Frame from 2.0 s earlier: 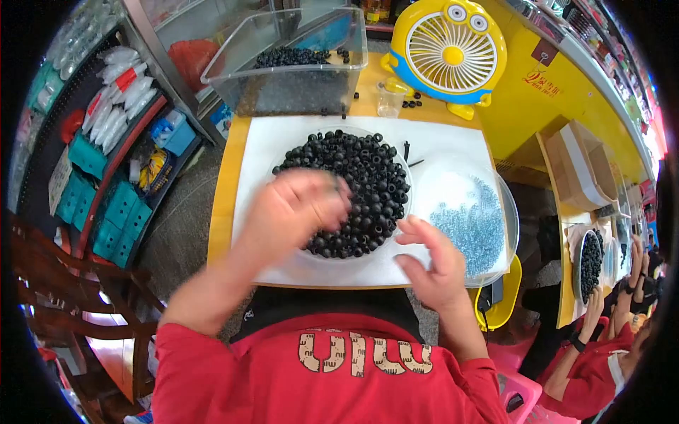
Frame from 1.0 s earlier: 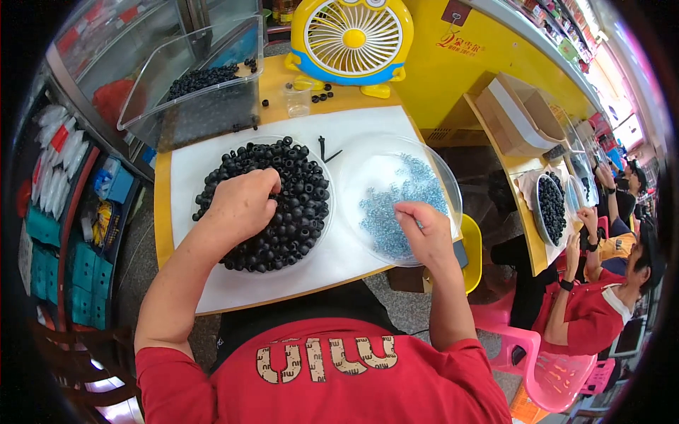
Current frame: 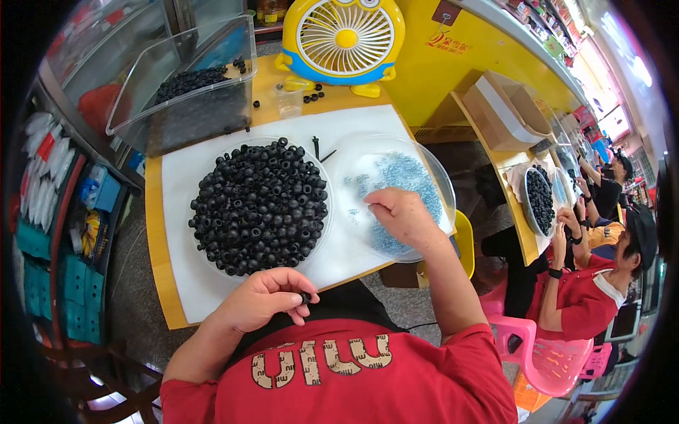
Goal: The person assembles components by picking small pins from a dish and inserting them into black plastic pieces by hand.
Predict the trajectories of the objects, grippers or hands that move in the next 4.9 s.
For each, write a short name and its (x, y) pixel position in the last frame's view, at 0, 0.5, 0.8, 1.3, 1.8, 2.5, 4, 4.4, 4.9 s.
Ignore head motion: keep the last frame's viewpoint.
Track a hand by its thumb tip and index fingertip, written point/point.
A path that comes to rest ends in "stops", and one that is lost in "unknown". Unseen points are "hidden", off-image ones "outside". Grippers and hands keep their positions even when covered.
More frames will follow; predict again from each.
black round plastic shell: (306, 298) (308, 301) (310, 300) (313, 280) (307, 271) (281, 292) (292, 257) (301, 256) (299, 261)
left hand: (301, 294)/(313, 288) (306, 297)/(315, 292) (309, 295)/(316, 289) (310, 281)/(317, 267) (309, 273)/(304, 245) (282, 294)/(286, 285) (294, 258)/(281, 230) (302, 258)/(291, 229) (300, 259)/(291, 236)
right hand: (379, 204)/(374, 198) (389, 184)/(384, 176) (400, 190)/(396, 180) (378, 204)/(373, 200) (323, 267)/(318, 262) (257, 193)/(250, 187) (311, 252)/(298, 241) (314, 247)/(304, 241) (312, 254)/(300, 248)

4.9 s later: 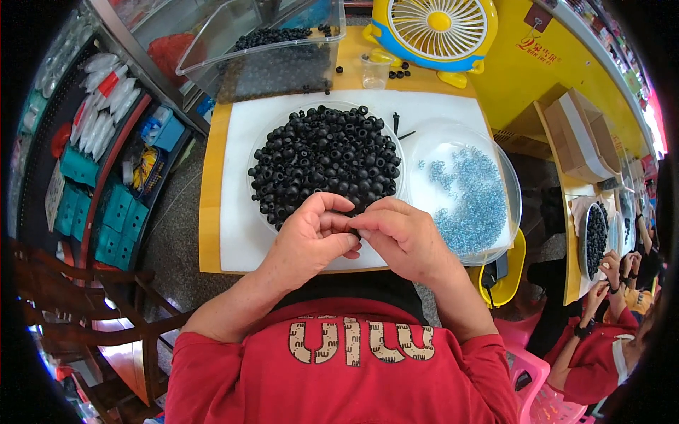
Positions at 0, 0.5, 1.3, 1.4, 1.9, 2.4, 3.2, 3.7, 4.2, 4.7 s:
black round plastic shell: (354, 233) (357, 230) (365, 245) (363, 242) (357, 236) (352, 233) hidden hidden hidden hidden
left hand: (356, 232)/(352, 206) (352, 227)/(348, 200) (359, 240)/(357, 213) (358, 237)/(354, 208) (357, 239)/(363, 231) (356, 235)/(359, 234) (280, 76)/(277, 70) (336, 154)/(334, 146) (333, 150)/(338, 136) (324, 211)/(330, 200)
right hand: (370, 230)/(359, 220) (366, 239)/(363, 218) (361, 249)/(367, 232) (359, 248)/(365, 226) (363, 243)/(362, 217) (362, 243)/(357, 217) (408, 218)/(408, 193) (467, 214)/(466, 205) (453, 199)/(445, 183) (446, 190)/(441, 184)

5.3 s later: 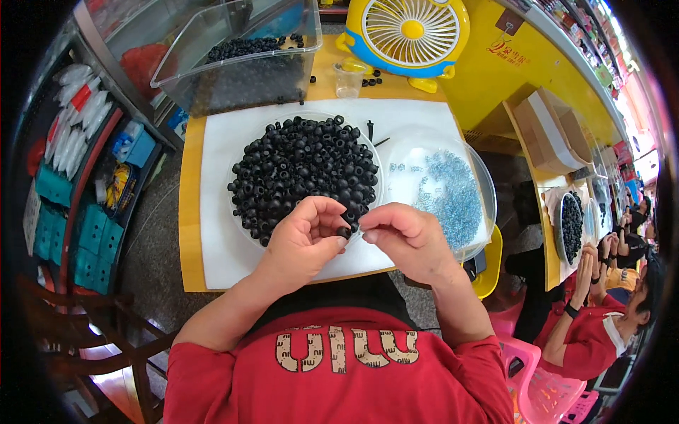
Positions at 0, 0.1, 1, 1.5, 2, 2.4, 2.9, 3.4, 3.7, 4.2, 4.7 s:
black round plastic shell: (344, 232) (347, 234) (312, 270) (309, 273) (304, 236) (326, 242) (334, 244) (346, 248) hidden hidden hidden
small black plastic insert: hidden hidden hidden hidden (316, 217) (327, 239) (335, 239) hidden hidden hidden hidden
left hand: (345, 238)/(346, 210) (347, 240)/(346, 208) (314, 273)/(316, 266) (307, 273)/(310, 266) (304, 240)/(302, 217) (327, 246)/(320, 215) (333, 246)/(321, 213) (343, 242)/(329, 219) (261, 128)/(259, 109) (297, 154)/(296, 144) (299, 160)/(297, 153)
right hand: (375, 230)/(371, 220) (369, 232)/(364, 223) (333, 192)/(330, 183) (300, 164)/(297, 153) (330, 214)/(316, 204) (338, 241)/(332, 230) (342, 254)/(340, 231) (349, 250)/(347, 235) (403, 220)/(403, 190) (461, 202)/(459, 193) (439, 202)/(433, 194)

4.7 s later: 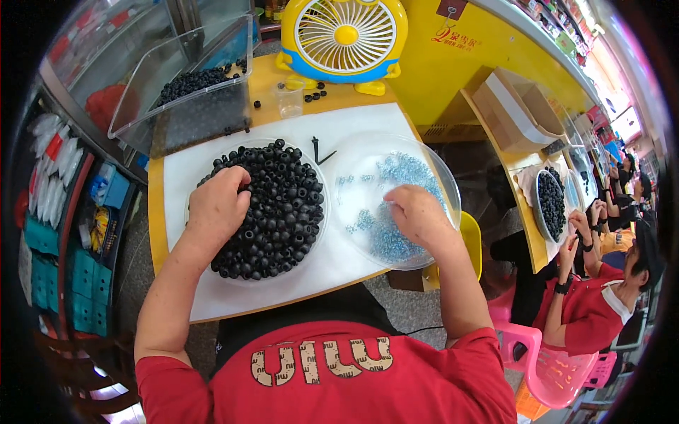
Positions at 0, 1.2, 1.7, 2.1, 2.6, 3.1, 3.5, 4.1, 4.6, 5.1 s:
black round plastic shell: hidden (275, 213) (261, 221) (251, 214) (238, 206) (254, 224) (267, 235) (240, 289) (241, 291) (253, 253)
small pale blue pin: hidden (295, 212) (267, 220) (257, 214) (260, 208) (267, 216) hidden hidden hidden hidden
left hand: (248, 190)/(245, 183) (274, 214)/(274, 200) (260, 221)/(261, 208) (250, 213)/(248, 202) (237, 205)/(240, 191) (249, 223)/(251, 208) (268, 234)/(268, 215) (239, 286)/(241, 281) (241, 291)/(240, 286) (252, 253)/(250, 241)
right hand: (397, 208)/(390, 201) (310, 212)/(301, 201) (274, 219)/(273, 210) (266, 212)/(266, 203) (269, 206)/(267, 198) (274, 213)/(272, 209) (274, 229)/(277, 223) (262, 207)/(255, 201) (256, 190)/(251, 185) (278, 218)/(272, 213)

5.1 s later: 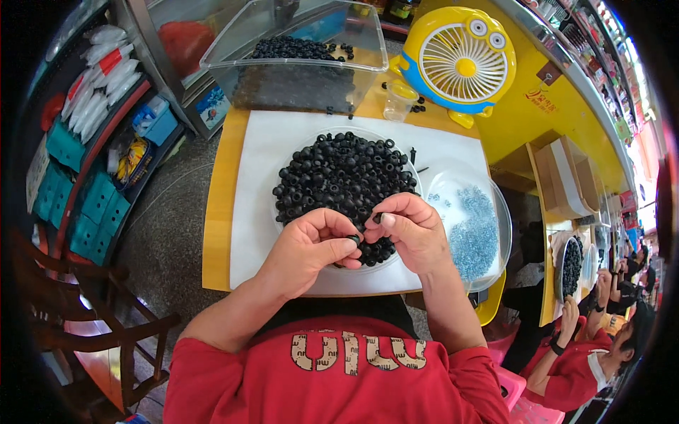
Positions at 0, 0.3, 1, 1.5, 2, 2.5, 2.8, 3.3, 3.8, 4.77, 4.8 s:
black round plastic shell: (353, 241) (373, 247) (373, 256) (371, 251) (373, 247) (376, 256) (375, 256) (383, 264) (380, 251) hidden hidden
small black plastic insert: (378, 218) (379, 234) (377, 254) (375, 249) (378, 247) hidden hidden hidden hidden hidden hidden
left hand: (352, 240)/(353, 228) (371, 244)/(372, 233) (374, 255)/(375, 234) (372, 255)/(370, 229) (371, 247)/(366, 225) (376, 256)/(368, 236) (377, 259)/(368, 233) (382, 262)/(375, 243) (379, 252)/(367, 234) (293, 44)/(290, 34) (309, 78)/(306, 67)
right hand: (387, 214)/(382, 208) (394, 232)/(390, 222) (388, 251)/(384, 245) (385, 250)/(381, 243) (380, 257)/(387, 235) (384, 262)/(387, 245) (384, 266)/(387, 250) (394, 261)/(394, 253) (386, 258)/(391, 240) (452, 246)/(451, 237) (453, 246)/(453, 237)

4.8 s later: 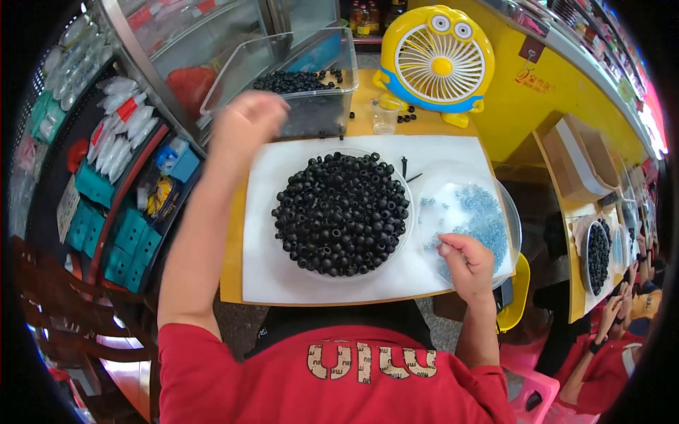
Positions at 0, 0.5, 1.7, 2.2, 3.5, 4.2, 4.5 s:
black round plastic shell: hidden hidden hidden (333, 206) (333, 278) (323, 282) (328, 284)
left hand: (276, 112)/(275, 102) (328, 203)/(331, 194) (318, 220)/(320, 210) (331, 210)/(333, 201) (332, 279)/(338, 269) (321, 285)/(327, 277) (327, 286)/(332, 278)
right hand: (445, 245)/(443, 236) (462, 224)/(462, 217) (450, 220)/(448, 216) (460, 220)/(460, 213) (380, 230)/(378, 226) (355, 181)/(355, 177) (360, 186)/(357, 180)

